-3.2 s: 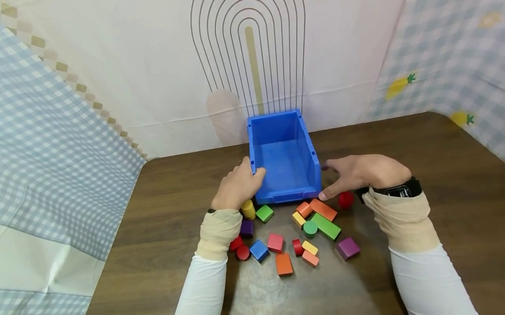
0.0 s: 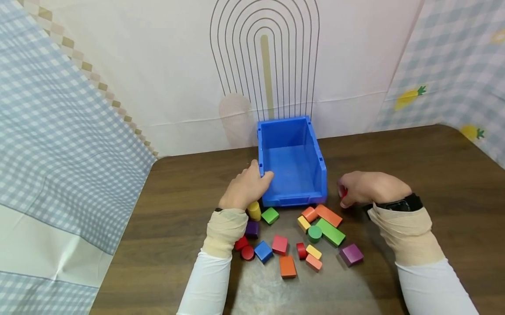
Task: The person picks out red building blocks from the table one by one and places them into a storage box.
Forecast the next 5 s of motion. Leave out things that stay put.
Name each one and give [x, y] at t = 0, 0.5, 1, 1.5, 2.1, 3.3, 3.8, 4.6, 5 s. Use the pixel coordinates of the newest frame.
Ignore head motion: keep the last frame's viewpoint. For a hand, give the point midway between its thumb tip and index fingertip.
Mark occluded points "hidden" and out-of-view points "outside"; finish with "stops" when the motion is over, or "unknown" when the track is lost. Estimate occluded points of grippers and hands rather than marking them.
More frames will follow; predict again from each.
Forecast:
red cylinder block: [344, 192] [343, 187] [341, 186] [341, 184] [338, 183] [330, 181] [325, 179] [320, 177] [316, 175]
right hand: [345, 203] [343, 193] [342, 192] [341, 190] [336, 189] [325, 187] [321, 185] [319, 179] [317, 177]

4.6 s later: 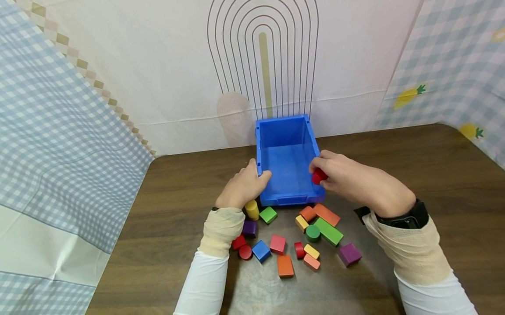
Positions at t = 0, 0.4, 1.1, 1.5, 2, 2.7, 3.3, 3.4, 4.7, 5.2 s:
red cylinder block: [319, 177] [315, 174] [311, 174] [309, 173] [306, 172] [303, 173] [301, 175] [301, 175] [295, 176] [295, 178]
right hand: [318, 179] [316, 177] [312, 177] [310, 175] [307, 176] [304, 177] [301, 178] [301, 178] [295, 176] [294, 176]

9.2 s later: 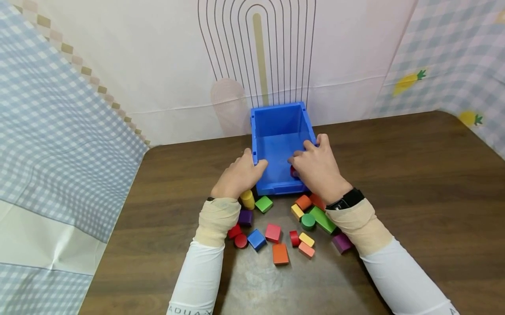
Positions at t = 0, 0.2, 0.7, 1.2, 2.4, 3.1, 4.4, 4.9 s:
right hand: [294, 165] [293, 164] [292, 160] [298, 158] [296, 163] [289, 166] [278, 193] [273, 210]

